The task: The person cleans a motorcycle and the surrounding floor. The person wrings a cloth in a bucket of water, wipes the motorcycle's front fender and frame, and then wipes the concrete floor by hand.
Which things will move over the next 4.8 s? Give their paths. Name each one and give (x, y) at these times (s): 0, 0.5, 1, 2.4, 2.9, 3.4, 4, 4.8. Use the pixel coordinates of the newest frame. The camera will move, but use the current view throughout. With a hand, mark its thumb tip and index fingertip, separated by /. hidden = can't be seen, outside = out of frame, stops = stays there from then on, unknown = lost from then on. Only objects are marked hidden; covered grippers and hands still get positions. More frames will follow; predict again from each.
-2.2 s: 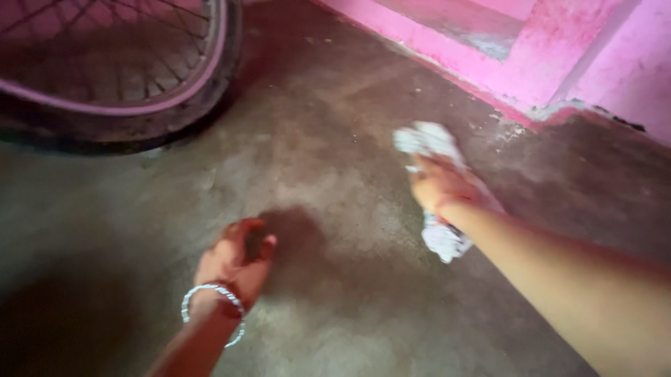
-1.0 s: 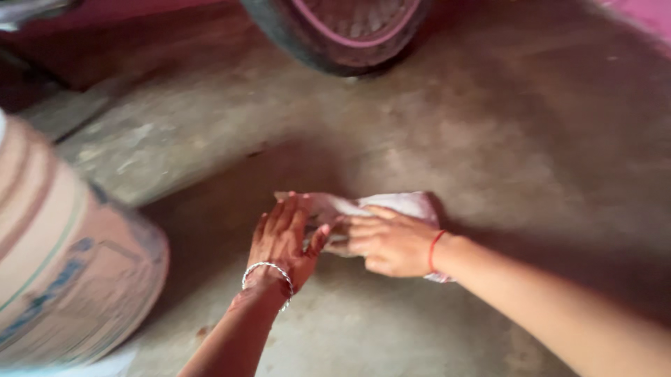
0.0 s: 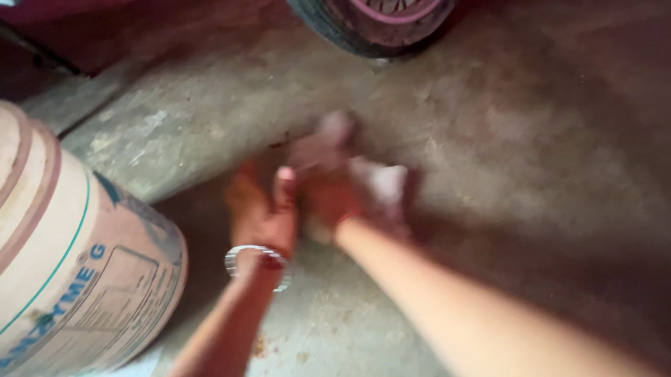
white cleaning cloth: (351, 180) (377, 236) (650, 210) (628, 190) (347, 218) (402, 250) (528, 225) (428, 163)
left hand: (286, 169)/(248, 161) (309, 193)/(270, 174) (416, 190)/(373, 167) (382, 199)/(345, 181) (318, 177)/(284, 169) (336, 193)/(302, 189) (392, 177)/(353, 169) (401, 185)/(366, 161)
right hand: (296, 188)/(298, 178) (377, 292)/(324, 287) (604, 191)/(602, 173) (573, 173)/(570, 163) (306, 235)/(299, 214) (426, 287)/(382, 292) (457, 230)/(460, 200) (412, 192)/(399, 170)

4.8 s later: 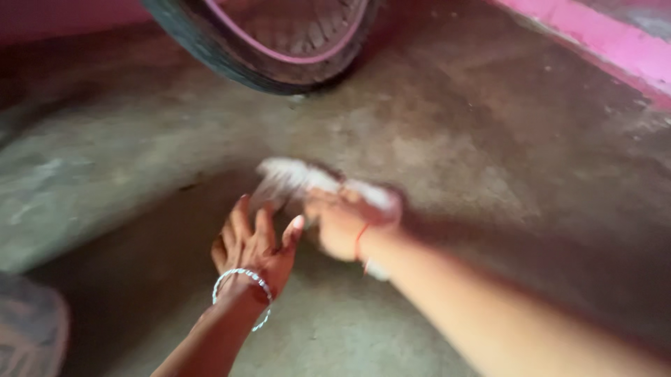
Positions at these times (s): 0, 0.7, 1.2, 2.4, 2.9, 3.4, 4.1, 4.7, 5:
white cleaning cloth: (327, 197) (523, 184) (334, 275) (543, 199) (327, 250) (439, 192) (311, 241) (472, 174) (438, 167)
left hand: (299, 224)/(265, 202) (334, 227)/(318, 213) (307, 227)/(272, 220) (374, 217)/(343, 213) (301, 252)/(272, 246) (309, 289)/(291, 234) (255, 280)/(254, 236) (294, 281)/(285, 214) (298, 283)/(287, 210)
right hand: (314, 228)/(301, 206) (490, 179)/(495, 152) (253, 318)/(253, 276) (490, 194)/(498, 178) (283, 298)/(289, 261) (426, 192)/(425, 168) (283, 290)/(259, 249) (451, 169)/(449, 143) (399, 161)/(393, 134)

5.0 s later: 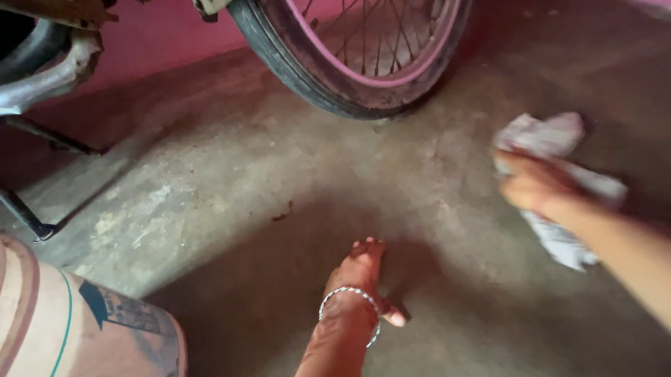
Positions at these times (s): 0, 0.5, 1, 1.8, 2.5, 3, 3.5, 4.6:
white cleaning cloth: (558, 186) (456, 187) (455, 150) (335, 289) (434, 242) (408, 308) (575, 247) (506, 268)
left hand: (396, 322)/(379, 237) (404, 304)/(392, 237) (400, 263)/(397, 229) (327, 349)/(323, 348) (309, 303)/(304, 295) (318, 342)/(294, 322) (387, 348)/(367, 285) (330, 304)/(336, 281)
right hand: (504, 178)/(495, 146) (465, 192)/(434, 175) (417, 159)/(400, 139) (336, 310)/(315, 304) (393, 262)/(384, 229) (400, 345)/(354, 317) (520, 254)/(521, 220) (449, 279)/(455, 257)

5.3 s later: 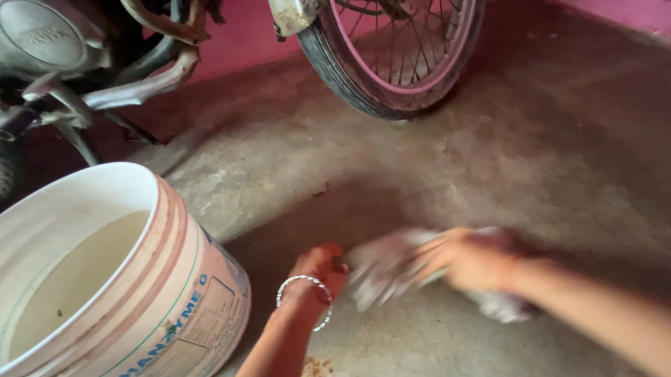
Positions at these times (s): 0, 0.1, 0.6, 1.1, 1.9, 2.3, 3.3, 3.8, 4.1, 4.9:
white cleaning cloth: (440, 267) (488, 230) (468, 240) (425, 284) (429, 243) (520, 204) (491, 222) (543, 245) (455, 243) (620, 237)
left hand: (343, 265)/(337, 250) (355, 268)/(349, 253) (364, 264)/(361, 248) (348, 276)/(342, 249) (368, 279)/(369, 223) (386, 271)/(386, 223) (376, 260)/(374, 236) (406, 275)/(413, 247) (399, 272)/(410, 242) (457, 242)/(439, 215)
right hand: (455, 272)/(419, 279) (516, 244)/(475, 235) (436, 253)/(424, 227) (445, 306)/(412, 306) (424, 280)/(387, 261) (512, 204)/(492, 182) (482, 212)/(469, 197) (503, 252)/(487, 226) (434, 258)/(408, 230) (583, 233)/(567, 215)

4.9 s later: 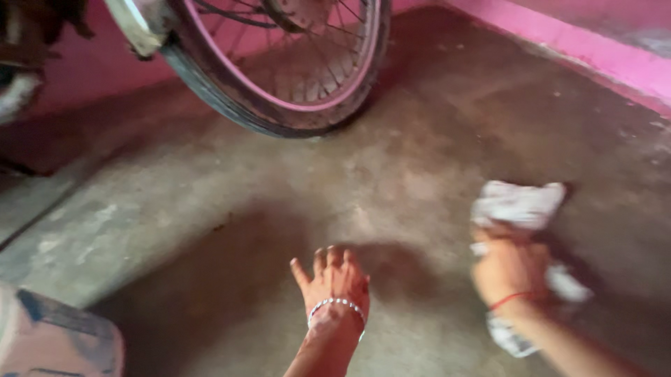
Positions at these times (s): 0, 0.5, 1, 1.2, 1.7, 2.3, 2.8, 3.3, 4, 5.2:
white cleaning cloth: (522, 257) (498, 209) outside outside (536, 102) (313, 85) (241, 58) (78, 81) outside (10, 364)
left hand: (364, 280)/(346, 249) (460, 246)/(448, 204) (485, 243)/(500, 196) (449, 246)/(485, 202) (358, 185)/(392, 121) (147, 93)/(135, 59) (172, 10)/(167, 19) outside outside outside
right hand: (490, 255)/(476, 235) (484, 215)/(458, 192) outside (649, 180)/(649, 178) (476, 45)/(471, 49) outside outside outside outside outside

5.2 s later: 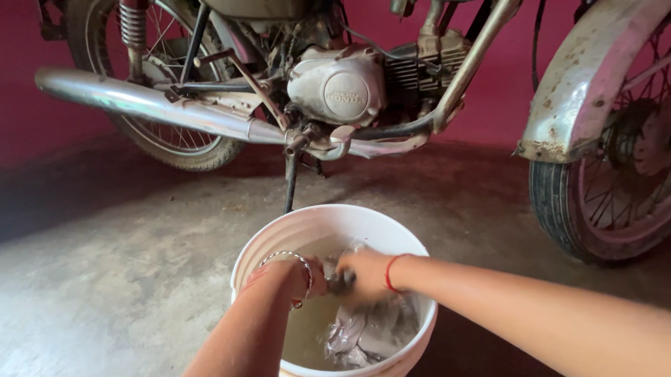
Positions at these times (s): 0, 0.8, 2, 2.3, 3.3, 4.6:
white cleaning cloth: (362, 314) (335, 295) (354, 312) (348, 284) (340, 234) (343, 250)
left hand: (330, 249)/(331, 273) (338, 260)/(335, 284) (343, 241)/(337, 263) (313, 211)/(315, 249) (305, 192)/(320, 210) (317, 192)/(322, 210)
right hand: (342, 312)/(339, 281) (350, 346)/(329, 307) (355, 299)/(349, 291) (357, 217)/(351, 228) (354, 188)/(328, 213) (341, 198)/(329, 212)

